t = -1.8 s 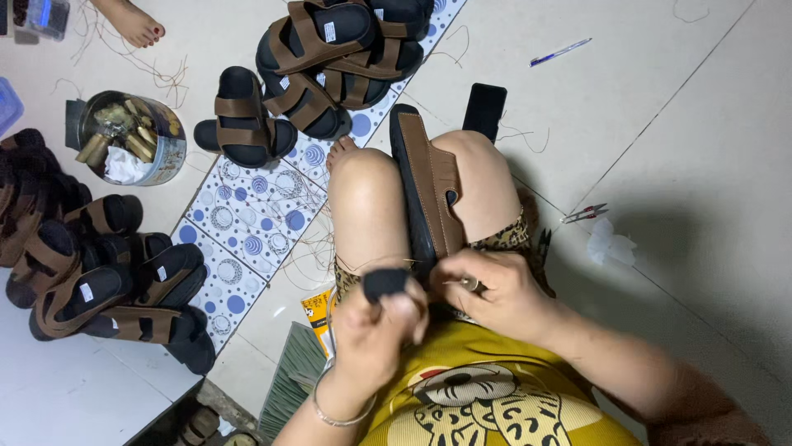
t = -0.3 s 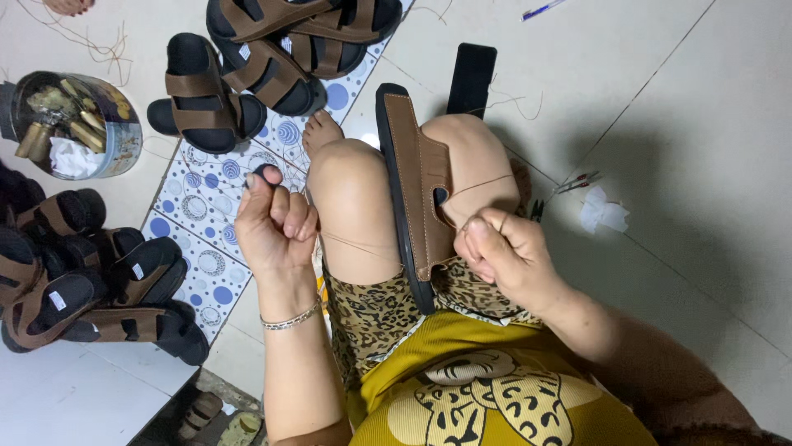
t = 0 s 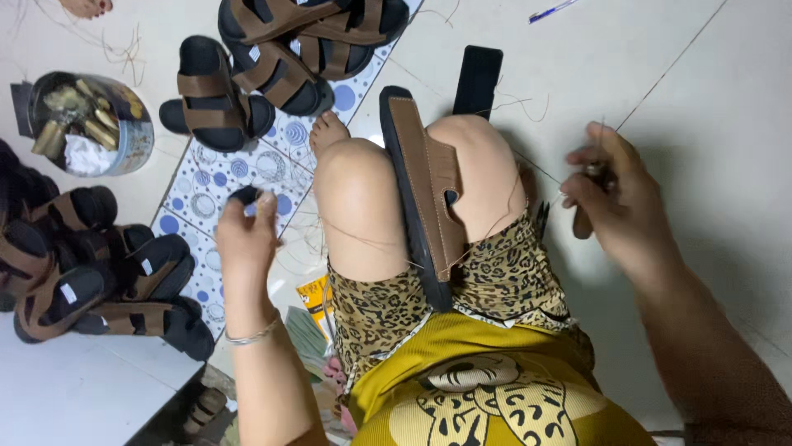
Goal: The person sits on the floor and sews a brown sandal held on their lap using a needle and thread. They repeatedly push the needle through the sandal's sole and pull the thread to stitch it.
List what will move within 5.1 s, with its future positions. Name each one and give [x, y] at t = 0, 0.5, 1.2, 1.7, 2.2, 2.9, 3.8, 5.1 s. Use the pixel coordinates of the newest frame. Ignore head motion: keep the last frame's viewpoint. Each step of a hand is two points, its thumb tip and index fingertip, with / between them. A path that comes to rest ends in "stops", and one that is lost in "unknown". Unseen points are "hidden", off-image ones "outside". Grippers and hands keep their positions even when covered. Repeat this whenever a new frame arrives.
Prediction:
stitching awl needle: [590, 188] [491, 254] [500, 263] [489, 257] [489, 256] [456, 260] [507, 256] [488, 276]
brown sewing thread: [377, 248] [344, 269] [344, 269] [344, 269] [344, 269] hidden [450, 262] [378, 261]
left hand: [268, 196]/[263, 197] [434, 299]/[400, 217] [453, 288]/[414, 221] [446, 292]/[410, 221] [447, 293]/[409, 221] [446, 285]/[407, 218] [403, 276]/[399, 254] [443, 360]/[437, 353]
right hand: [573, 180]/[590, 130] [498, 276]/[458, 256] [546, 280]/[474, 258] [499, 278]/[463, 255] [510, 274]/[465, 255] [472, 269]/[460, 255] [550, 265]/[490, 250] [453, 284]/[429, 275]

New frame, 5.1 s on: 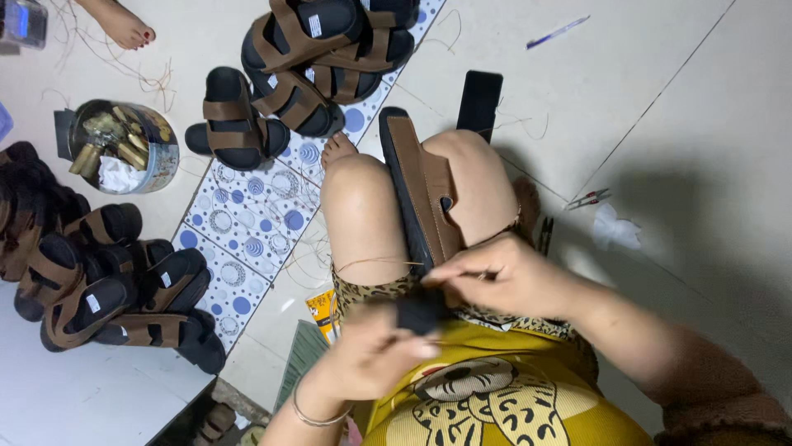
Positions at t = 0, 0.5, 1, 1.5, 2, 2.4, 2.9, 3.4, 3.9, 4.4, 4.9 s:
stitching awl needle: [480, 276] [716, 122] [487, 281] [534, 186] [480, 241] [489, 243] [449, 249] [460, 247] [584, 234] [535, 225] [510, 234]
brown sewing thread: [377, 261] [450, 272] [383, 236] [391, 260] [474, 207] [474, 207] [474, 207] [391, 244] [470, 251] [439, 257] [468, 241]
left hand: [434, 348]/[430, 343] [406, 335]/[409, 355] [297, 177]/[308, 156] [273, 202]/[290, 215] [422, 286]/[399, 217] [438, 283]/[407, 217] [438, 278]/[406, 218] [343, 297]/[351, 295] [376, 274]/[370, 271] [405, 283]/[369, 238] [455, 299]/[408, 257]
right hand: [448, 284]/[425, 275] [682, 117]/[690, 98] [458, 275]/[460, 294] [503, 181]/[496, 182] [488, 260]/[449, 247] [493, 263]/[455, 247] [465, 258]/[450, 247] [457, 262]/[446, 237] [593, 238]/[554, 215] [510, 248]/[520, 271] [515, 237]/[477, 217]

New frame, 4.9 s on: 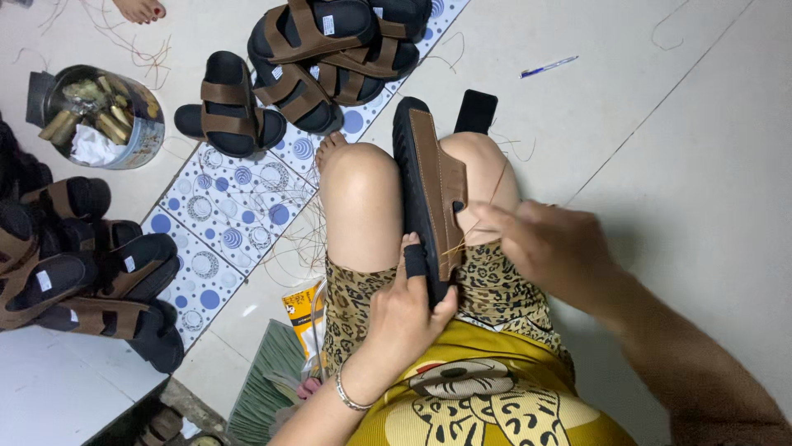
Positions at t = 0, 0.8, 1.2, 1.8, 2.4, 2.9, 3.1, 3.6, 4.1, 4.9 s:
stitching awl needle: [510, 229] [730, 163] [505, 273] [474, 242] [505, 242] [490, 269] [491, 271] [456, 266] [465, 271] [504, 273]
brown sewing thread: [468, 235] [451, 277] [425, 295] [428, 300] [401, 273] [421, 279] [421, 279] [418, 271] [416, 261] [445, 268]
left hand: [452, 290]/[410, 245] [249, 258]/[226, 253] [433, 330]/[391, 351] [433, 327]/[405, 354] [358, 258]/[334, 230] [441, 303]/[414, 227] [447, 296]/[416, 227] [447, 291]/[412, 223] [401, 289]/[411, 285] [393, 266]/[390, 245]
right hand: [514, 233]/[481, 211] [702, 156]/[702, 152] [486, 277]/[477, 254] [475, 253]/[480, 279] [511, 267]/[485, 232] [492, 288]/[457, 271] [509, 293]/[461, 272] [450, 278]/[446, 250] [462, 288]/[456, 261] [487, 285]/[477, 273]

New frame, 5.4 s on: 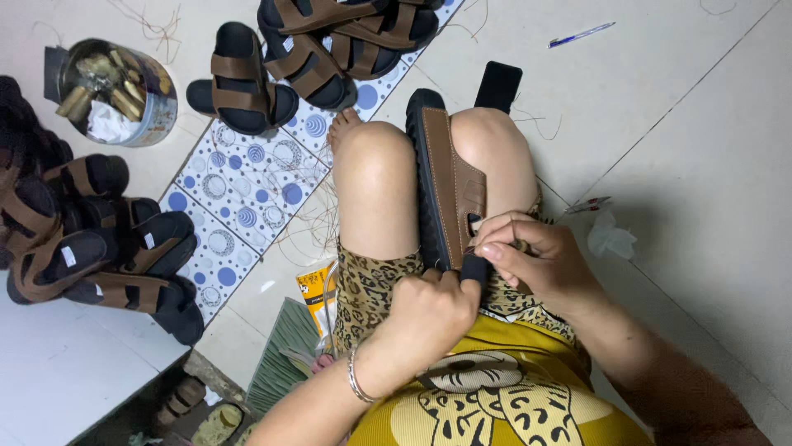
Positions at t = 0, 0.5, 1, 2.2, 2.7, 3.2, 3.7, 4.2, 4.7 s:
stitching awl needle: [510, 245] [502, 261] [478, 282] [474, 247] [575, 204] [505, 248] [448, 247] [476, 251] [590, 250]
brown sewing thread: [476, 245] [459, 285] [439, 277] [389, 220] [420, 248] [511, 182] [511, 182] [433, 256] [490, 251]
left hand: [457, 287]/[457, 304] [452, 319]/[447, 319] [417, 293]/[412, 298] [282, 164]/[305, 155] [278, 201]/[260, 183] [449, 287]/[426, 212] [455, 277]/[422, 209] [415, 255]/[416, 256] [430, 260]/[427, 227]
right hand: [487, 249]/[483, 254] [472, 277]/[464, 284] [453, 274]/[455, 272] [465, 255]/[469, 289] [558, 234]/[545, 195] [512, 269]/[471, 251] [458, 250]/[472, 246] [475, 259]/[457, 231] [591, 263]/[553, 220]

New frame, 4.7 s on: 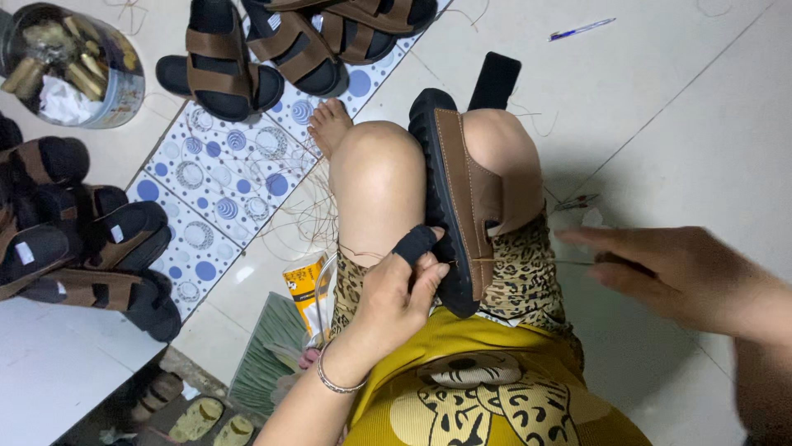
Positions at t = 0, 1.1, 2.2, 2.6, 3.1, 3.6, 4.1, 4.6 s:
brown sandal with black sole: [457, 201] [456, 202] [456, 202] [454, 200] [453, 194] [446, 185] [453, 193] [461, 199]
stitching awl needle: [600, 260] outside [641, 164] [517, 246] [515, 250] [473, 245] [488, 253] [515, 256]
brown sewing thread: [501, 260] [456, 258] [426, 259] [530, 220] [530, 220] [492, 243] [456, 264] [462, 259]
left hand: [440, 269]/[437, 234] [356, 248]/[364, 249] [280, 202]/[272, 217] [455, 286]/[431, 213] [467, 283]/[444, 216] [458, 280]/[438, 218] [450, 275]/[450, 252] [453, 272]/[444, 236]
right hand: [600, 273]/[563, 228] [778, 142]/[777, 128] [617, 163]/[619, 135] [513, 273]/[484, 246] [548, 273]/[483, 249] [474, 250]/[460, 230] [496, 265]/[476, 236] [527, 266]/[494, 245]

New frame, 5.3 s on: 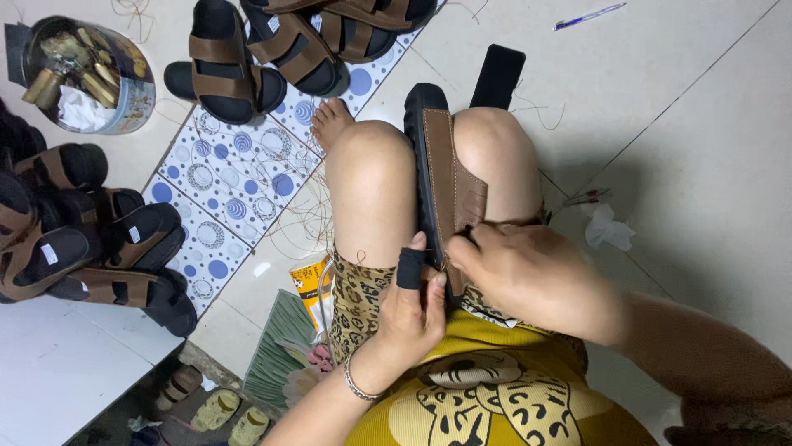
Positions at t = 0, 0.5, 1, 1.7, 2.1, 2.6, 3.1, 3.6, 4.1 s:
brown sandal with black sole: [445, 186] [455, 203] [455, 197] [439, 206] [441, 234] [442, 241] stops
stitching awl needle: [460, 254] [486, 256] [525, 268] [465, 283] [775, 162] [548, 314] [489, 283] [519, 279] [497, 284]
brown sewing thread: [365, 258] [448, 266] [468, 262] [459, 281] [525, 239] [389, 268] [373, 270] [399, 289] [419, 300]
left hand: [439, 282]/[416, 243] [431, 270]/[411, 218] [491, 321]/[426, 236] [455, 322]/[421, 295] [445, 353]/[408, 332] [350, 239]/[350, 245] [266, 198]/[291, 203] [323, 253]/[295, 237] [437, 325]/[406, 272]
right hand: [476, 254]/[474, 258] [510, 266]/[470, 234] [494, 284]/[499, 289] [470, 273]/[469, 282] [750, 148]/[742, 143] [516, 316]/[497, 271] [496, 288]/[501, 315] [530, 288]/[506, 258] [501, 303]/[462, 287]

